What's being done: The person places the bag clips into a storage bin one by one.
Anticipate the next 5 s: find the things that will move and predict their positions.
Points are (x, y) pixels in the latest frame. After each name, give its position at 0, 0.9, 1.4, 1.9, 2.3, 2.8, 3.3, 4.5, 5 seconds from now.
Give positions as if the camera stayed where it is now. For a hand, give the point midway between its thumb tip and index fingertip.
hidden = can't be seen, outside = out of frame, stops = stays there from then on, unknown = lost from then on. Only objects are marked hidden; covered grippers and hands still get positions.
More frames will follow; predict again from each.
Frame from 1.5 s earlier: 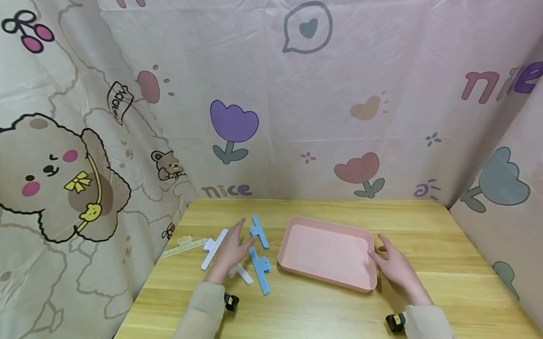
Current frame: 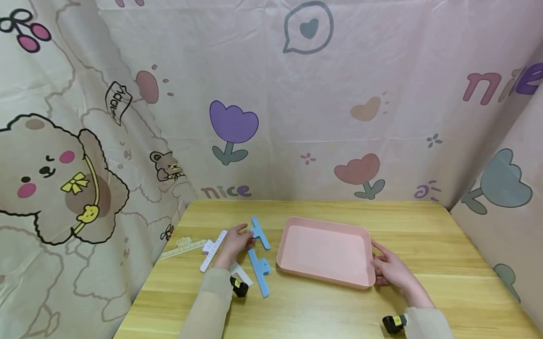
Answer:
blue bag clip: (260, 234) (261, 233) (260, 231) (258, 224) (262, 225) (276, 230) (303, 238) (341, 255) (351, 255)
left hand: (243, 231) (249, 233) (247, 231) (246, 224) (248, 224) (264, 228) (293, 235) (335, 253) (340, 254)

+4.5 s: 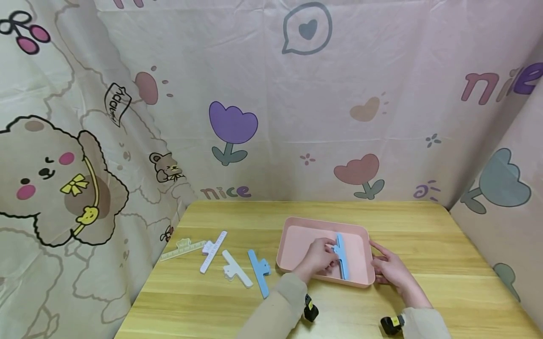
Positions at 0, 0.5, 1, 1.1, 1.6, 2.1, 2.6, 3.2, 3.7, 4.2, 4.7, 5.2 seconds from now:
left hand: (335, 254) (340, 254) (327, 248) (323, 248) (287, 245) (243, 248) (213, 259) (216, 268) (221, 271) (224, 271) (224, 271) (222, 267)

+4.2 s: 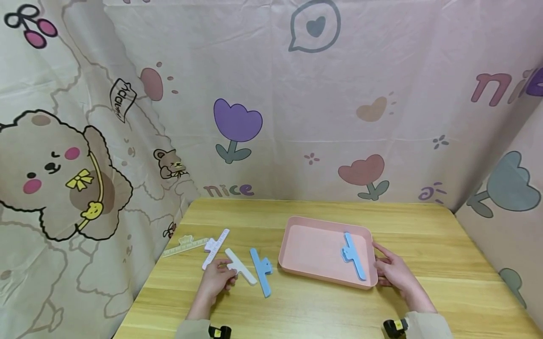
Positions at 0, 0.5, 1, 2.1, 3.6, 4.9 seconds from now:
white bag clip: (239, 266) (240, 266) (239, 263) (270, 248) (321, 247) (332, 254)
left hand: (227, 269) (226, 269) (224, 265) (256, 245) (311, 245) (324, 252)

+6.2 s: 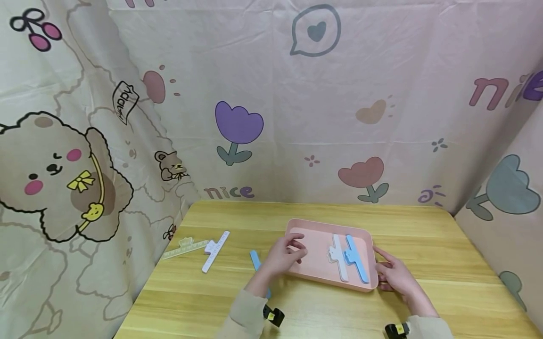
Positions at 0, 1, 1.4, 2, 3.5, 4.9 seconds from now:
blue bag clip: (260, 272) (260, 272) (260, 272) (263, 274) (251, 267) (254, 263)
left hand: (301, 246) (258, 255) (259, 259) (260, 263) (243, 260) (242, 258)

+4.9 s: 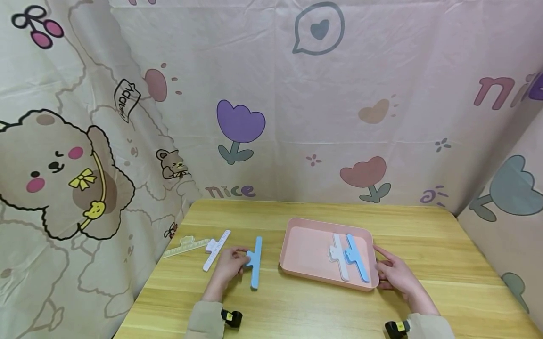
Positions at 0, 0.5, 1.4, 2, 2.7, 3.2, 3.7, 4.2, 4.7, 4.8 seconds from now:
blue bag clip: (255, 262) (263, 256) (292, 244) (307, 246) (315, 249) (318, 251) (324, 254) stops
left hand: (243, 257) (250, 252) (279, 240) (295, 242) (304, 245) (307, 247) (312, 253) (314, 254) (302, 245) (298, 244)

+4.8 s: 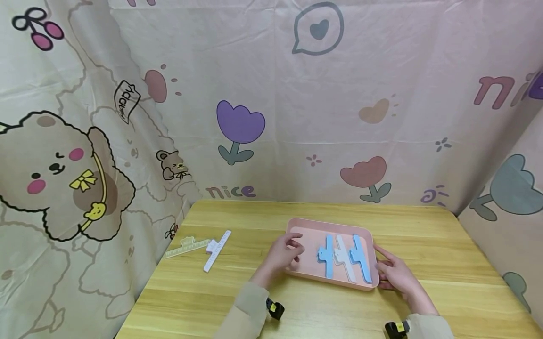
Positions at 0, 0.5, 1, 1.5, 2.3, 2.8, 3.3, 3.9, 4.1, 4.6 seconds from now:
pale lavender bag clip: (216, 250) (216, 250) (216, 250) (216, 250) (223, 253) (223, 253) (224, 253) (225, 252) (227, 250) (236, 244)
left hand: (298, 244) (267, 240) (231, 241) (201, 245) (206, 251) (209, 251) (208, 250) (210, 251) (212, 249) (221, 244)

